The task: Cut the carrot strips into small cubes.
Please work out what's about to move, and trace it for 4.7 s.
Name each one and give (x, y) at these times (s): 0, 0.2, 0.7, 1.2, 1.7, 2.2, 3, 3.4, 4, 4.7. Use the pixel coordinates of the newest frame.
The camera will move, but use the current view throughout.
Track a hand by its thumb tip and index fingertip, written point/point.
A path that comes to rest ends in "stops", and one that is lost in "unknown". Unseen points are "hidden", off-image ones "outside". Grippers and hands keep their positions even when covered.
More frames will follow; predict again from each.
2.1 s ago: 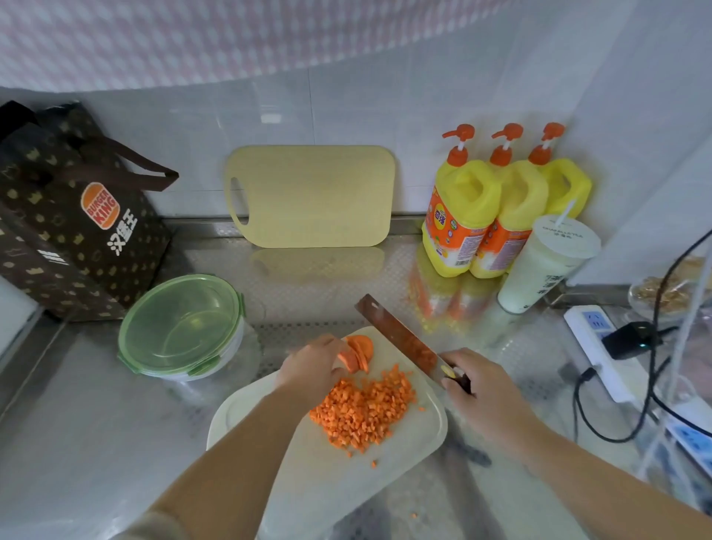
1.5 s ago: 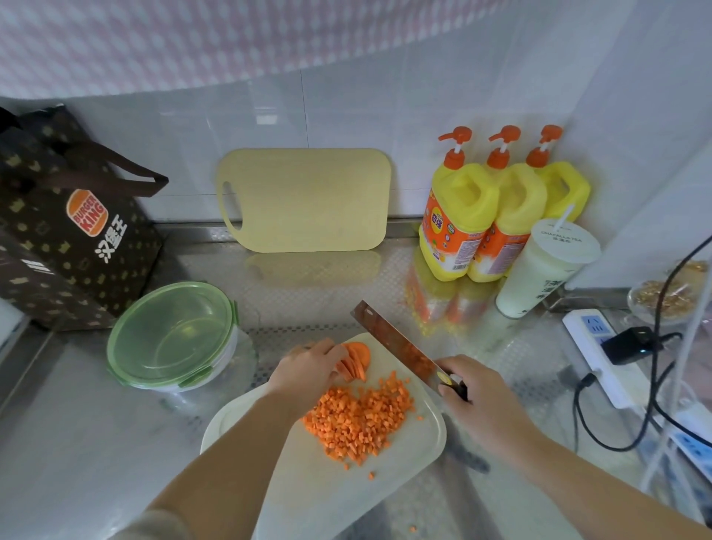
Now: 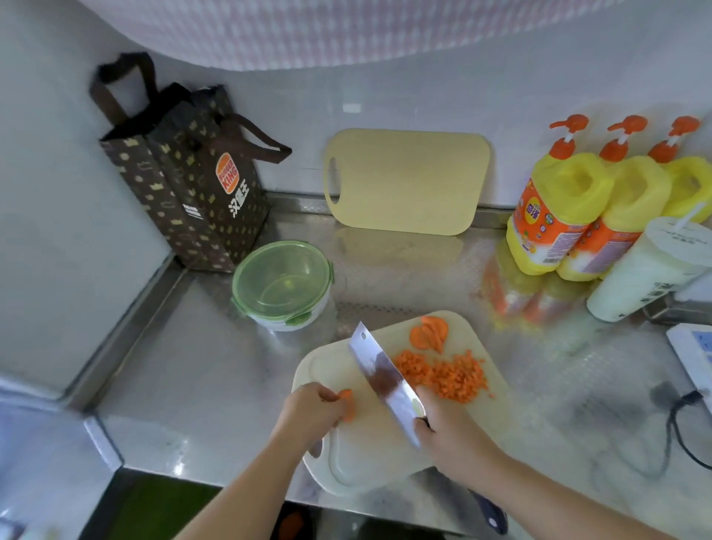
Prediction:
steel cleaver with black handle: (397, 393) (405, 393) (387, 404) (385, 404) (388, 399) (390, 393) (380, 406) (378, 399) (377, 407) (376, 397)
stack of carrot pieces: (346, 403) (360, 413) (359, 410) (374, 406) stops
left hand: (353, 397)/(343, 418) (364, 398)/(354, 413) (360, 417)/(360, 401) (381, 416)/(378, 413) (372, 395)/(364, 392) (368, 406)/(371, 401) stops
right hand: (419, 413)/(411, 405) (428, 413)/(418, 402) (407, 432)/(393, 404) (406, 438)/(392, 406) (413, 433)/(398, 395) (419, 422)/(403, 377) (412, 446)/(396, 403) (411, 435)/(394, 407) (414, 445)/(395, 410) (409, 430)/(392, 404)

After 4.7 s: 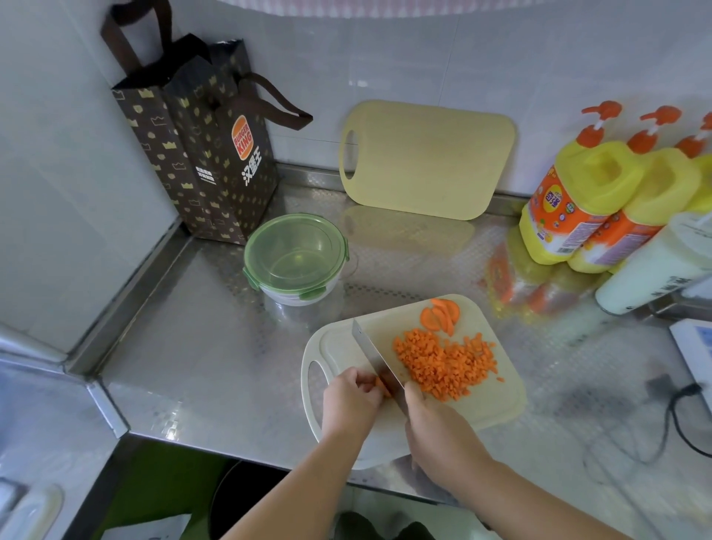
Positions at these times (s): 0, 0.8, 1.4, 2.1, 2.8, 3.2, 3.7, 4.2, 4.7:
steel cleaver with black handle: (388, 376) (385, 383) (394, 376) (398, 394) (459, 357) (460, 357) (426, 383) (410, 388) (404, 391)
stack of carrot pieces: (382, 386) (389, 383) (384, 385) (399, 374) (395, 386) (395, 386) (383, 389) (373, 396) (376, 391)
left hand: (378, 383)/(378, 379) (376, 384)/(373, 378) (376, 380)/(376, 376) (369, 349)/(395, 356) (384, 373)/(406, 356) (385, 381)/(401, 357) (378, 396)/(370, 369) (379, 406)/(365, 371) (382, 396)/(370, 375)
right hand: (420, 409)/(404, 383) (420, 419)/(404, 371) (424, 405)/(409, 379) (462, 462)/(431, 418) (485, 381)/(465, 365) (487, 384)/(469, 376) (452, 403)/(431, 387) (431, 418)/(423, 416) (427, 419)/(412, 406)

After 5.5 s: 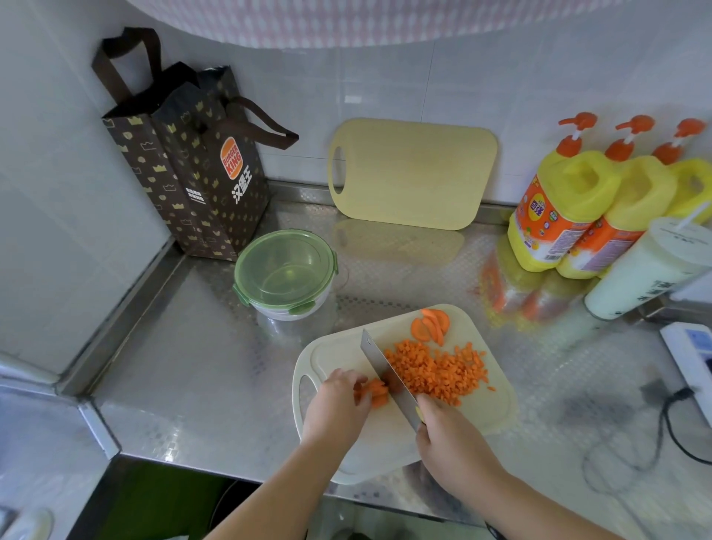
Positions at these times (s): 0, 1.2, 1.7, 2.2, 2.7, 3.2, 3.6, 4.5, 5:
steel cleaver with black handle: (398, 387) (399, 387) (404, 379) (396, 393) (390, 386) (398, 382) (392, 396) (398, 387) (386, 395)
left hand: (368, 380)/(366, 369) (381, 388)/(375, 375) (384, 391)/(375, 371) (384, 409)/(378, 399) (381, 397)/(377, 392) (383, 394)/(377, 385) (380, 393)/(370, 390) (377, 392)/(372, 386) (370, 395)/(371, 390)
right hand: (419, 418)/(412, 418) (421, 418)/(406, 406) (425, 410)/(413, 378) (424, 433)/(409, 406) (413, 435)/(403, 404) (421, 407)/(411, 389) (425, 433)/(411, 401) (422, 412)/(412, 400) (415, 443)/(404, 396)

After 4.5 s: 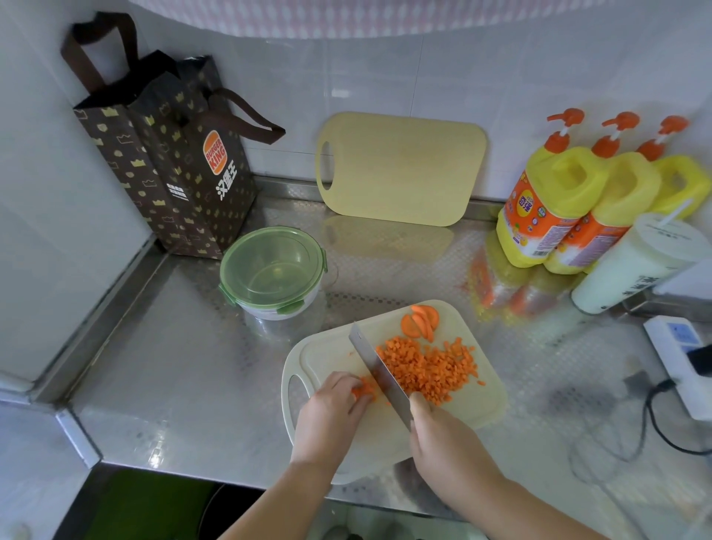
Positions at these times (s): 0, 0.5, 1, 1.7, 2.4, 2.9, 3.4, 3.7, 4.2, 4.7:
steel cleaver with black handle: (389, 385) (377, 394) (382, 393) (373, 397) (380, 393) (370, 400) (373, 398) (383, 392) (411, 391) (448, 377)
left hand: (368, 391)/(363, 385) (362, 394)/(362, 389) (365, 394)/(364, 389) (362, 393)/(359, 390) (358, 397)/(357, 390) (355, 394)/(348, 385) (358, 392)/(351, 382) (343, 390)/(345, 382) (336, 390)/(348, 356) (380, 389)/(401, 358)
right hand: (414, 411)/(404, 399) (407, 441)/(396, 394) (408, 418)/(399, 403) (405, 445)/(390, 401) (409, 421)/(398, 398) (398, 439)/(384, 390) (401, 432)/(389, 401) (403, 417)/(398, 400) (433, 409)/(432, 417) (470, 394)/(463, 400)

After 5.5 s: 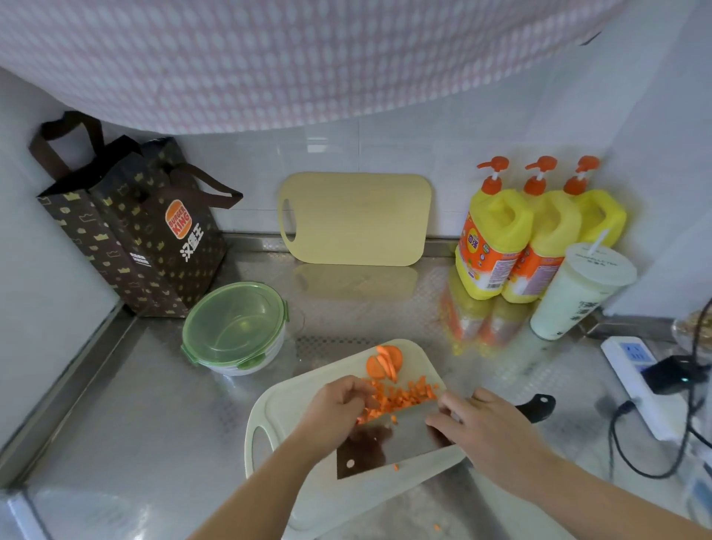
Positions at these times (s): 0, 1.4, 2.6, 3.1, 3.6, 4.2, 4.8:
steel cleaver with black handle: (406, 436) (431, 349) (379, 377) (350, 433) (361, 425) (339, 448) (329, 447)
stack of carrot pieces: (379, 365) (383, 370) (315, 387) (297, 455) (311, 456) (313, 453) (318, 450)
left hand: (356, 403)/(377, 396) (377, 364)/(385, 357) (323, 382)/(312, 409) (302, 438)/(287, 447) (313, 470)/(313, 430) (314, 460)/(311, 448) (314, 451)/(318, 442)
right hand: (485, 458)/(449, 436) (461, 376)/(441, 363) (413, 407)/(414, 404) (376, 454)/(373, 460) (393, 452)/(395, 456) (360, 473)/(347, 473) (350, 478)/(342, 472)

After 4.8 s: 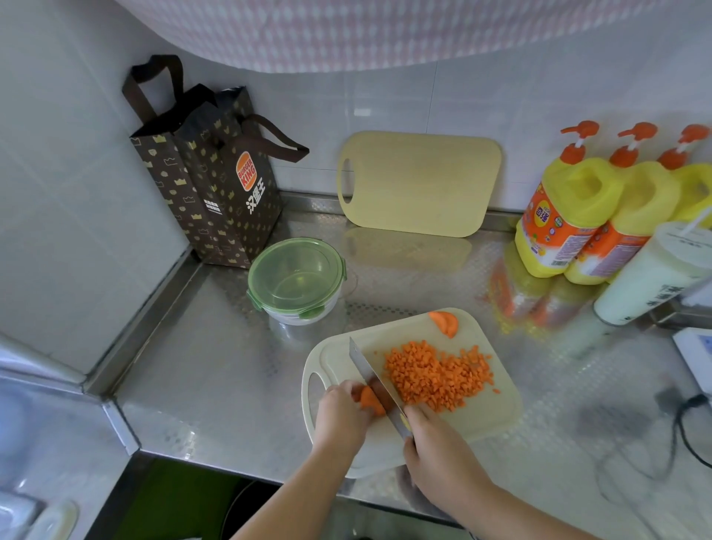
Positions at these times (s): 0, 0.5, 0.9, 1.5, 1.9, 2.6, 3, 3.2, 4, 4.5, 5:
steel cleaver with black handle: (386, 397) (392, 395) (387, 394) (386, 392) (386, 392) (379, 397) (382, 387) (372, 401) (363, 399) (373, 392) (363, 402)
stack of carrot pieces: (372, 400) (376, 397) (374, 393) (376, 395) (377, 397) (367, 398) (359, 397) (358, 397) (357, 397) (358, 393) (358, 388)
left hand: (368, 400)/(371, 393) (376, 401)/(369, 385) (379, 403)/(376, 395) (367, 387)/(375, 386) (362, 392)/(370, 385) (362, 389)/(365, 394) (352, 391)/(352, 392) stops
right hand: (405, 427)/(397, 421) (411, 421)/(404, 421) (405, 427)/(393, 413) (403, 422)/(393, 406) (403, 424)/(390, 389) (396, 423)/(383, 406) (399, 410)/(390, 407) (395, 424)/(384, 414) (395, 455)/(378, 410) (400, 422)/(385, 403) (397, 450)/(380, 416)

